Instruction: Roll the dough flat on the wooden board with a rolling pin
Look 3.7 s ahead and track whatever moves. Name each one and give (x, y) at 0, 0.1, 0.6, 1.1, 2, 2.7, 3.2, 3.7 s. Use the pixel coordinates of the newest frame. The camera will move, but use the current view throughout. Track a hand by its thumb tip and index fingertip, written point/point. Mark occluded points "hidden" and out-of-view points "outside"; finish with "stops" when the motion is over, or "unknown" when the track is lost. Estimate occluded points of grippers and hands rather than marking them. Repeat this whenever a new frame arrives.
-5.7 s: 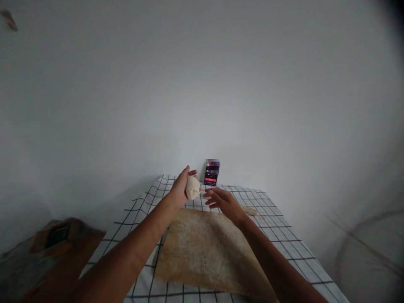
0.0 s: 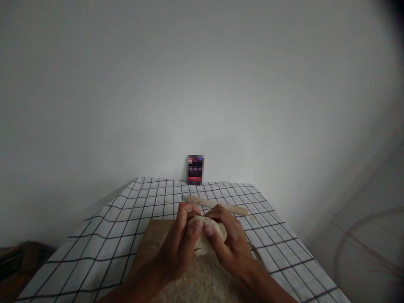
lump of pale dough: (206, 233) (205, 234) (203, 236) (202, 233) (204, 237) (203, 234) (199, 228) (199, 231)
right hand: (202, 226)/(201, 229) (200, 226)/(196, 224) (206, 230)/(190, 223) (208, 225)/(193, 216) (207, 225)/(205, 228) (206, 222)/(204, 220) (204, 220)/(204, 216) (204, 217)/(201, 220)

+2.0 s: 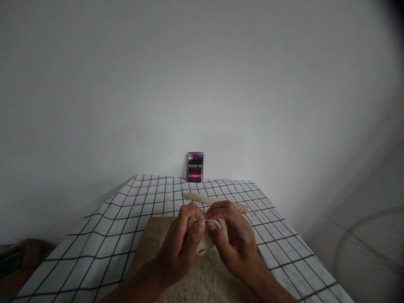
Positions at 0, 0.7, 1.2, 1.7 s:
lump of pale dough: (205, 235) (204, 232) (199, 226) (200, 229)
right hand: (208, 222)/(206, 226) (207, 219)/(205, 217) (205, 217)/(205, 214) (205, 214)/(202, 218)

